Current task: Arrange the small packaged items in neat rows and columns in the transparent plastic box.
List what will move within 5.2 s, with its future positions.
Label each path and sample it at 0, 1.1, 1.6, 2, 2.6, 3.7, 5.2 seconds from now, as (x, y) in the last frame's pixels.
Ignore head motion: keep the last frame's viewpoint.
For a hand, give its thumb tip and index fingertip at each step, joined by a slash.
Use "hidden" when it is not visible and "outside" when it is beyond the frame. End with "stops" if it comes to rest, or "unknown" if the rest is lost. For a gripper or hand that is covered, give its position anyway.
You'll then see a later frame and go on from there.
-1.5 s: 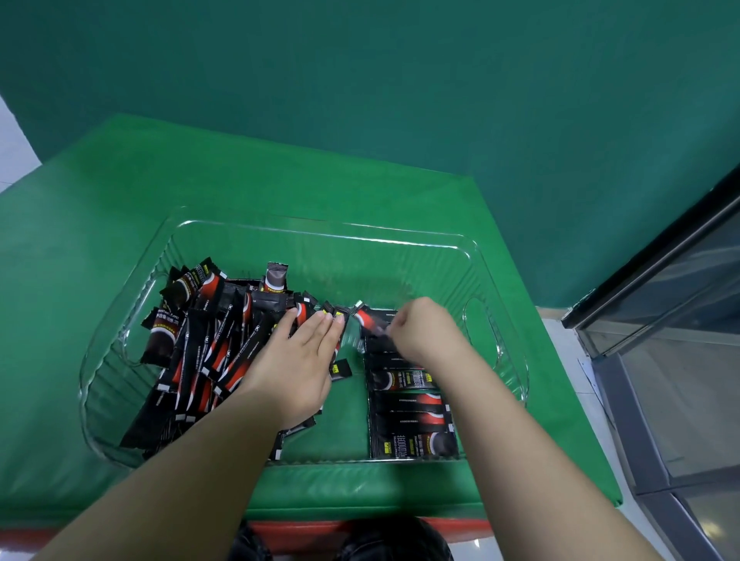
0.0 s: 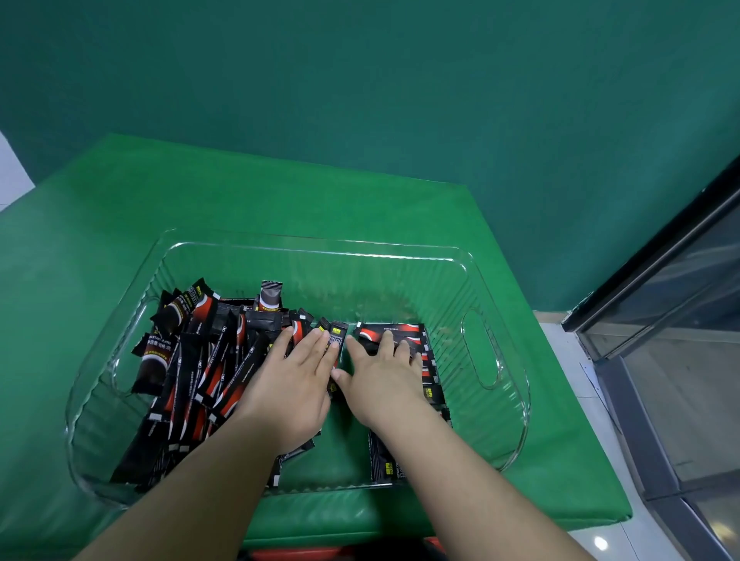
black and red coffee sachet: (335, 388) (335, 388) (335, 388) (338, 387) (327, 395) (384, 345) (381, 364)
black and red coffee sachet: (335, 335) (335, 335) (335, 335) (335, 335) (335, 335) (335, 335) (311, 363)
left hand: (333, 381)/(336, 332) (331, 381)/(337, 332) (331, 382)/(333, 331) (334, 383)/(346, 340) (326, 422)/(325, 366) stops
right hand: (336, 366)/(353, 331) (344, 362)/(367, 331) (346, 344)/(352, 332) (345, 382)/(345, 366) (331, 386)/(338, 365) (419, 345)/(408, 313) (322, 350)/(317, 338)

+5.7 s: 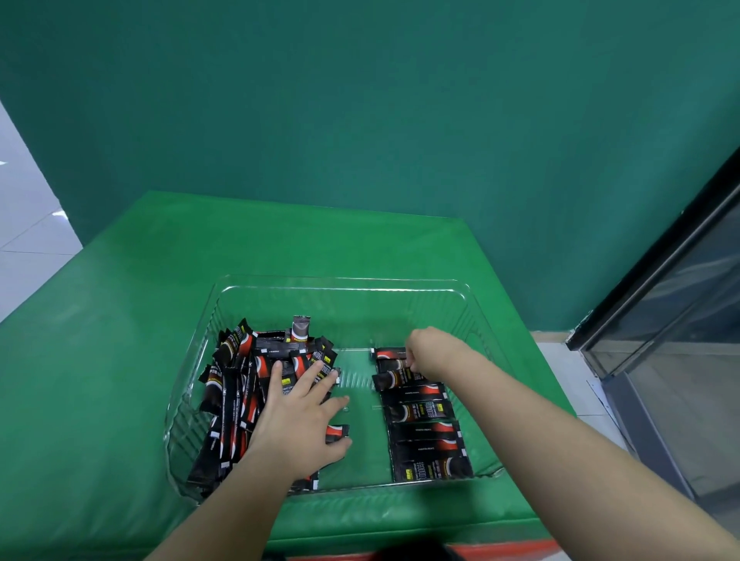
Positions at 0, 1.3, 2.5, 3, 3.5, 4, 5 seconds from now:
black and red coffee sachet: (400, 378) (395, 380) hidden (414, 384) stops
black and red coffee sachet: (333, 431) (333, 431) (374, 394) (422, 393) (433, 395) (423, 396) (423, 396)
black and red coffee sachet: hidden hidden (334, 438) (334, 438) (334, 438) (337, 439) (382, 409)
left hand: (354, 432)/(349, 386) (356, 431)/(351, 384) (361, 444)/(340, 364) (364, 444)/(338, 364) (362, 443)/(339, 364) (363, 462)/(338, 364) (362, 461)/(339, 365)
right hand: (423, 357)/(419, 364) (388, 380)/(402, 351) (406, 382)/(395, 380) (380, 412)/(363, 386) (379, 419)/(382, 389) (340, 439)/(344, 411) (418, 389)/(409, 389)

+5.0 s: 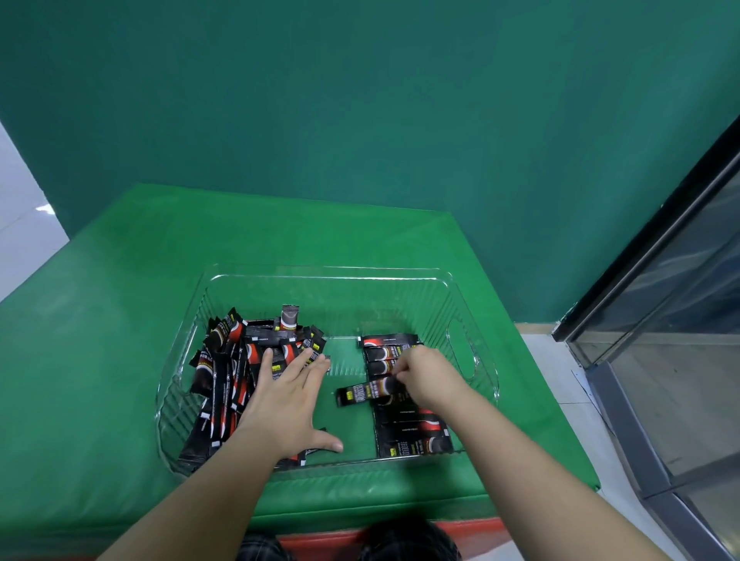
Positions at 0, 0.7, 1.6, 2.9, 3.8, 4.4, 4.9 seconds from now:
black and red coffee sachet: (368, 392) (417, 393) (417, 390) (394, 395) stops
black and red coffee sachet: hidden hidden hidden (314, 442) (380, 414) (384, 414) (409, 413)
left hand: (349, 442)/(326, 352) (351, 440)/(327, 352) (350, 441)/(328, 352) (322, 384)/(321, 343) stops
right hand: (402, 373)/(395, 374) (369, 409)/(357, 387) (383, 416)/(366, 383) (329, 437)/(321, 427) (383, 427)/(365, 410) (377, 428)/(374, 407) (378, 424)/(397, 429)

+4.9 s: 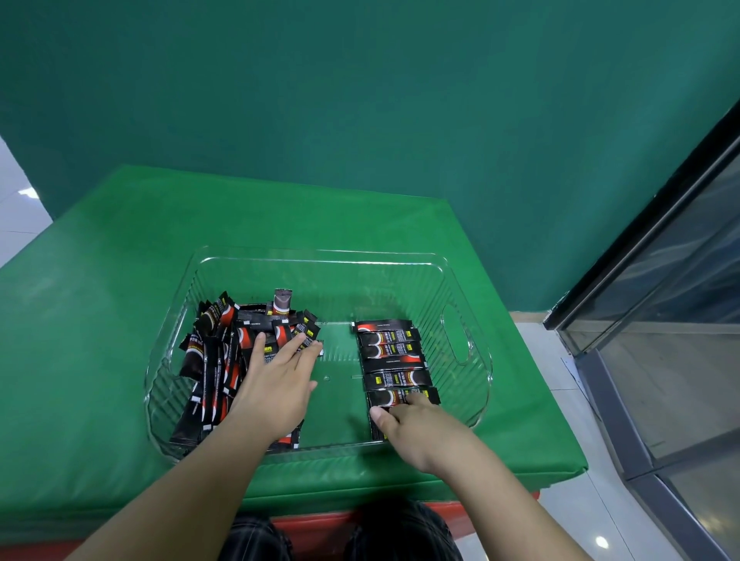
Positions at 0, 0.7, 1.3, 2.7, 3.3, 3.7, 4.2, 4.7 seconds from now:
black and red coffee sachet: (402, 397) (381, 396) stops
black and red coffee sachet: (306, 330) (308, 328) (320, 337) (359, 424) (330, 433) (391, 407) (383, 414) (384, 414)
black and red coffee sachet: hidden hidden hidden (352, 436) (338, 439) (338, 439) (338, 439) (360, 410)
left hand: (316, 369)/(315, 329) (309, 370)/(314, 327) (304, 377)/(321, 339) (321, 375)/(330, 363) stops
right hand: (371, 407)/(390, 412) (320, 334)/(321, 321) (324, 327)/(332, 333) (390, 402)/(369, 398) (338, 430)/(335, 426) (399, 384)/(386, 392) (375, 407)/(372, 400) (372, 400)/(372, 400)

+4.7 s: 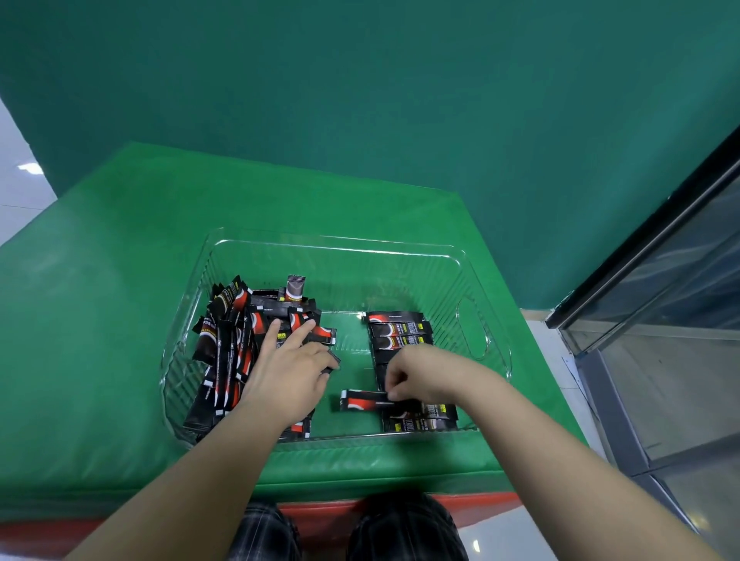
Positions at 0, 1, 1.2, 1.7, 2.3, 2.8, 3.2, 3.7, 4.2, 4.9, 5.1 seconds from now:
black and red coffee sachet: (398, 406) (401, 405) (405, 408) (405, 408) (405, 408) (406, 408) (404, 407) (406, 402) (409, 396) stops
black and red coffee sachet: (376, 401) (412, 425) stops
left hand: (332, 361)/(342, 351) (332, 362)/(341, 352) (331, 361)/(342, 353) (333, 362)/(342, 353) (332, 363)/(341, 353) (332, 361)/(341, 353) (332, 361)/(341, 353) (332, 362)/(341, 353) (332, 362)/(341, 353) (327, 365)/(316, 303) (325, 366)/(316, 305)
right hand: (386, 392)/(385, 392) (397, 412)/(377, 404) (420, 402)/(414, 400) (425, 396)/(420, 403) (434, 395)/(426, 397) (430, 399)/(428, 400) (420, 402)/(418, 397) (390, 412)/(367, 422) (404, 392)/(370, 387) (326, 365)/(337, 336) (323, 370)/(333, 342)

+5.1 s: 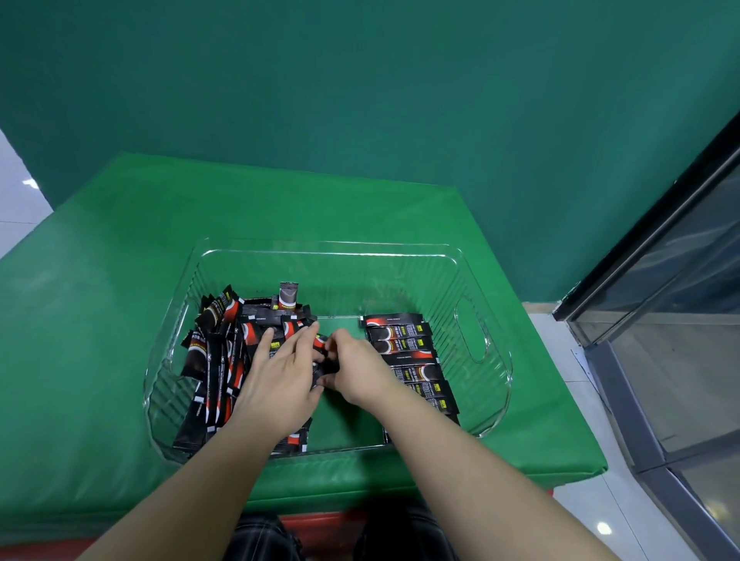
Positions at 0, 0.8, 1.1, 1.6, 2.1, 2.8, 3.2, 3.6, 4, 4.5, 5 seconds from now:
black and red coffee sachet: (325, 368) (349, 354) (354, 343) (390, 301) (411, 319) hidden hidden hidden hidden hidden hidden
black and red coffee sachet: (319, 342) (319, 342) (319, 342) (319, 342) (319, 342) (347, 329) (383, 321) (390, 318) stops
black and red coffee sachet: hidden hidden hidden hidden hidden hidden hidden hidden hidden (312, 348) (330, 320)
left hand: (322, 374)/(310, 312) (320, 355)/(318, 372) (322, 351)/(320, 359) (330, 356)/(326, 352) (323, 359)/(327, 350) (318, 362)/(326, 341) (318, 363)/(326, 343) (318, 363)/(326, 342) (317, 365)/(326, 342) (314, 366)/(297, 304) (324, 365)/(289, 295)
right hand: (321, 378)/(330, 348) (335, 357)/(348, 355) (341, 344)/(352, 353) (421, 312)/(402, 303) (363, 331)/(365, 323) (373, 322)/(371, 328) (412, 328)/(398, 306) (358, 350)/(368, 325) (347, 345)/(348, 324) (305, 359)/(313, 348) (326, 334)/(327, 351)

